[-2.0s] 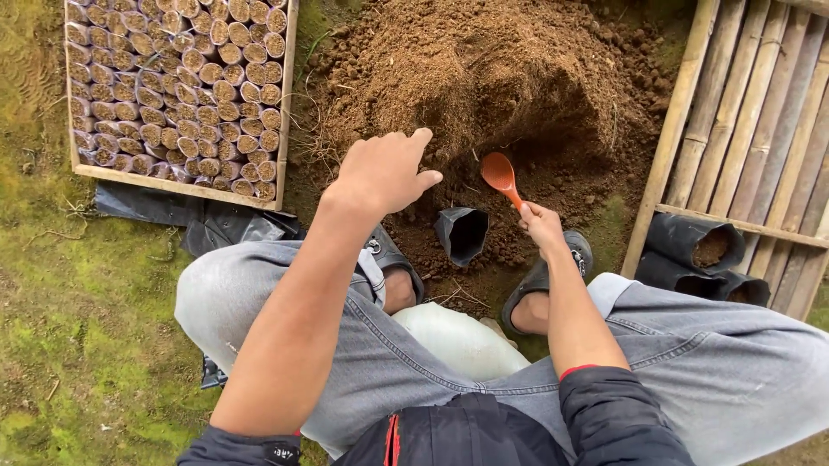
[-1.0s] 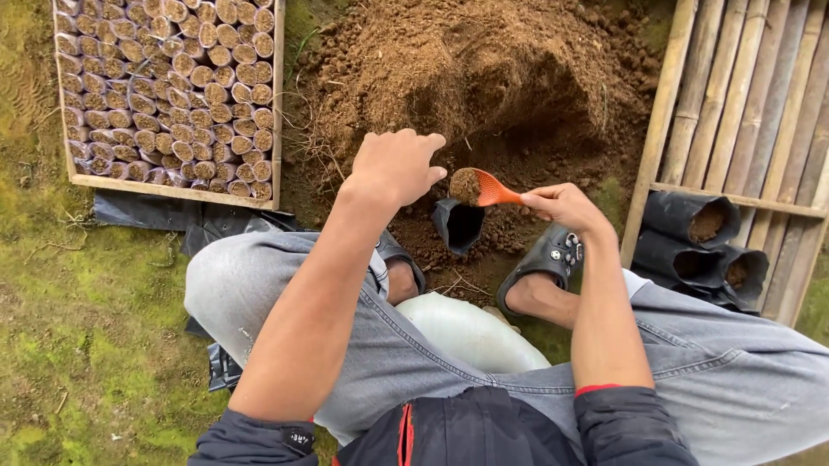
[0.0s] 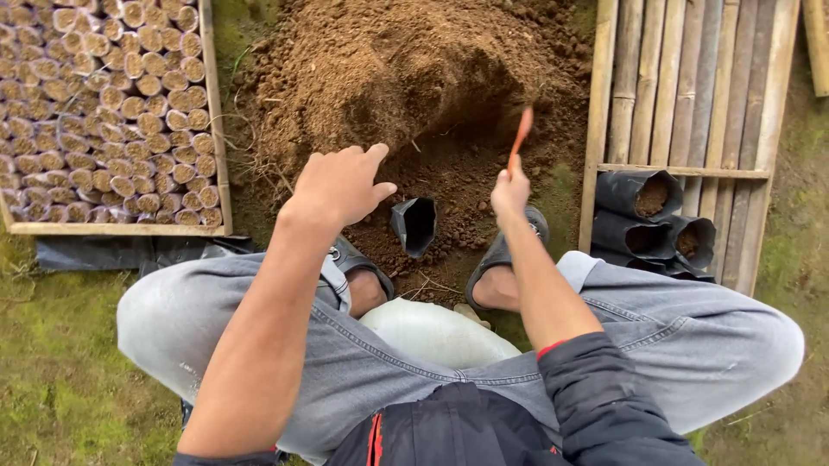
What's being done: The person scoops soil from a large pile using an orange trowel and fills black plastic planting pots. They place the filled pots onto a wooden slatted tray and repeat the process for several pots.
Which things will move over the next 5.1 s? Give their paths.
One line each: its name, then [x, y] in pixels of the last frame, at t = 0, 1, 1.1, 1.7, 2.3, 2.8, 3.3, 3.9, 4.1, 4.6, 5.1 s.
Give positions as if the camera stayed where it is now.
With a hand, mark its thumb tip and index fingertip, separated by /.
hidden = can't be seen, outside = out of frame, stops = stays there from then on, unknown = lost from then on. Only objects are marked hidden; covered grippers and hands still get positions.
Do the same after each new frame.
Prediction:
orange plastic trowel: [521, 136] [450, 171] [431, 175] [450, 208] [484, 180] [429, 180] [448, 211] [454, 149] [469, 106] [469, 222] [455, 230]
left hand: [389, 183]/[383, 148] [394, 182]/[385, 147] [393, 181]/[385, 147] [397, 179]/[386, 145] [396, 181]/[387, 141] [394, 181]/[384, 145] [399, 180]/[389, 143] [402, 181]/[390, 146] [399, 201]/[381, 190] [410, 216]/[403, 212] [408, 209]/[406, 205]
right hand: [503, 172]/[514, 157] [462, 194]/[459, 190] [447, 195]/[442, 193] [484, 209]/[481, 211] [499, 206]/[498, 201] [444, 195]/[438, 190] [486, 212]/[477, 211] [491, 178]/[484, 165] [498, 141]/[489, 131] [502, 229]/[501, 226] [485, 236]/[482, 236]

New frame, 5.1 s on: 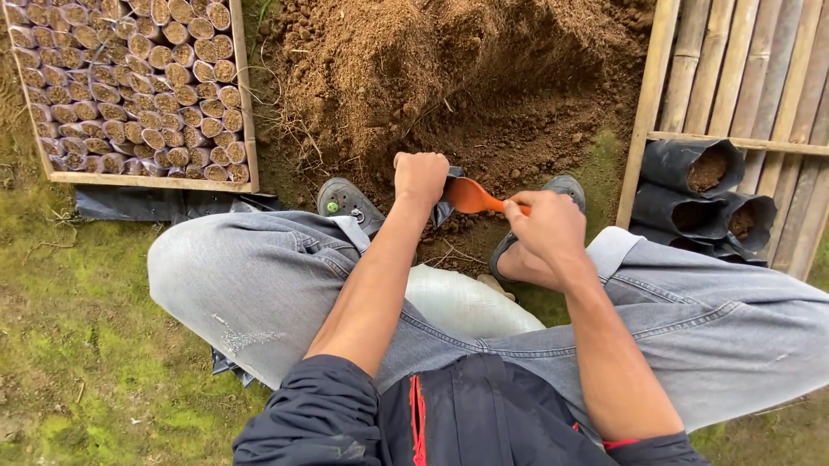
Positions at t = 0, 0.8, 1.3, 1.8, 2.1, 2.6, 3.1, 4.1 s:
orange plastic trowel: [477, 199] [521, 187] [508, 164] [485, 21] [482, 108] [511, 138] [512, 142] [497, 152]
black plastic planting pot: [446, 201] [448, 203] [449, 197] [444, 221] [438, 186] [439, 183] [437, 184] [446, 192]
left hand: [430, 175]/[428, 171] [443, 168]/[445, 166] [427, 173]/[422, 181] [465, 201]/[441, 192] [467, 237]/[457, 224] [449, 227]/[448, 228] [456, 230]/[442, 231] [439, 230]/[427, 221]
right hand: [508, 207]/[505, 207] [557, 206]/[554, 203] [540, 194]/[534, 185] [505, 70]/[506, 49] [504, 147]/[497, 125] [515, 177]/[515, 158] [531, 174]/[525, 172] [526, 166]/[527, 176]

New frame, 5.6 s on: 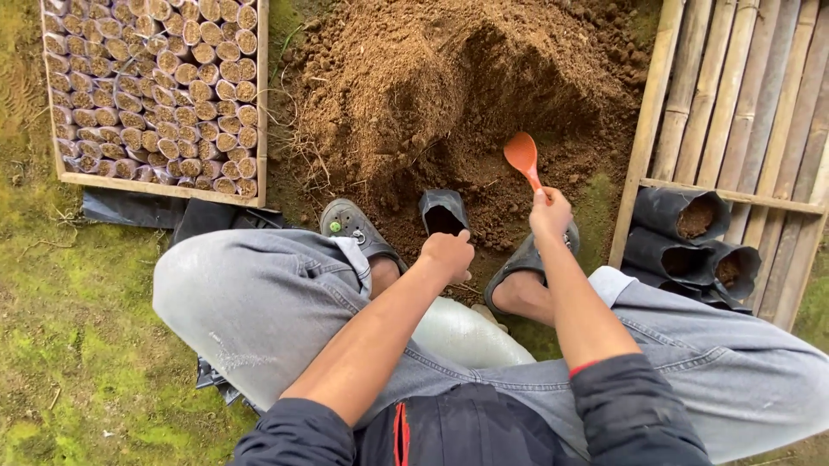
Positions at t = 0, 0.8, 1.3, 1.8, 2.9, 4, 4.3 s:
orange plastic trowel: [526, 160] [501, 190] [475, 222] [490, 178] [450, 197] [467, 178] [500, 177]
black plastic planting pot: [444, 214] [449, 217] [450, 217] [446, 219] [454, 230] stops
left hand: [471, 277]/[456, 261] [431, 235]/[425, 239] [435, 234]/[427, 233] [437, 222]/[419, 229] [438, 224]/[426, 234] [429, 173]/[419, 160] [427, 178]/[414, 165]
right hand: [539, 192]/[538, 189] [533, 205]/[532, 204] [515, 233]/[511, 227] [486, 220]/[497, 217] [474, 235]/[480, 241] [480, 192]/[476, 197] [518, 186]/[525, 202]

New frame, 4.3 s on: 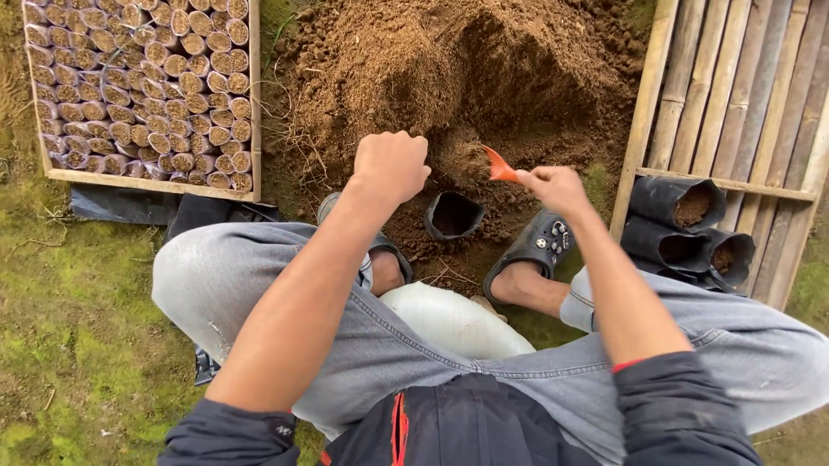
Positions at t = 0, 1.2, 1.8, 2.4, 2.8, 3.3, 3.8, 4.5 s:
orange plastic trowel: [497, 170] [475, 170] [496, 201] [591, 183] [491, 152] [496, 111] [472, 51] [421, 63]
left hand: [425, 171]/[412, 158] [448, 187]/[440, 163] [464, 193]/[453, 173] [457, 203]/[449, 173] [473, 188]/[469, 152] [447, 169]/[443, 133] [442, 168]/[440, 129] [440, 164]/[431, 127]
right hand: [516, 178]/[523, 194] [483, 187]/[481, 189] [518, 217]/[517, 211] [559, 223]/[584, 202] [501, 195]/[502, 169] [500, 158]/[499, 127] [472, 90]/[475, 65] [434, 116]/[424, 83]

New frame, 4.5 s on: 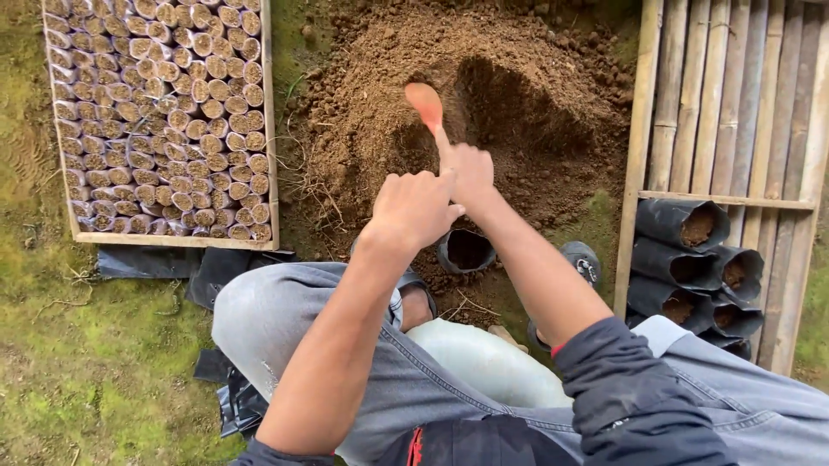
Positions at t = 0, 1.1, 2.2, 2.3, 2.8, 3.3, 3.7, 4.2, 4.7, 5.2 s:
orange plastic trowel: [430, 113] [561, 158] [502, 239] [493, 239] [528, 213] [526, 217] [504, 219] [513, 202] [524, 216] [534, 218]
left hand: [458, 209]/[446, 174] [460, 208]/[452, 173] [459, 210]/[447, 182] [457, 211]/[446, 181] [458, 214]/[448, 184] [460, 216]/[449, 186] stops
right hand: [446, 161]/[434, 130] [571, 191]/[569, 183] [531, 252]/[527, 244] [524, 252]/[523, 243] [536, 238]/[534, 233] [550, 231]/[544, 231] [531, 240]/[530, 226] [518, 219]/[512, 218] [551, 230]/[546, 229] [552, 236]/[554, 237]

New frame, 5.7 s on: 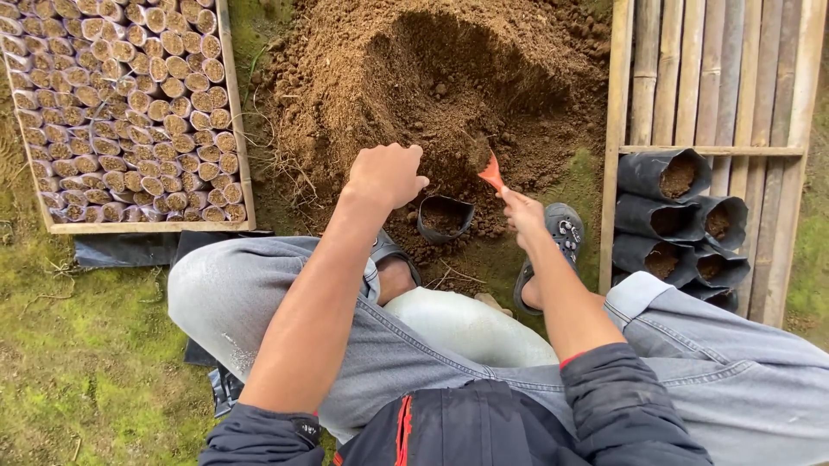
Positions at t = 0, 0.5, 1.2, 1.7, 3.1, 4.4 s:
orange plastic trowel: [492, 175] [482, 202] [481, 172] [493, 190] [489, 199] [469, 193]
left hand: [423, 181]/[413, 156] [428, 181]/[419, 155] [426, 182]/[415, 159] [428, 182]/[418, 154] [428, 181]/[418, 158] [427, 213]/[415, 225]
right hand: [503, 189]/[498, 194] [511, 216]/[508, 203] [492, 187]/[483, 194] [521, 200]/[518, 202] [522, 209]/[515, 206] [477, 229]/[475, 239]

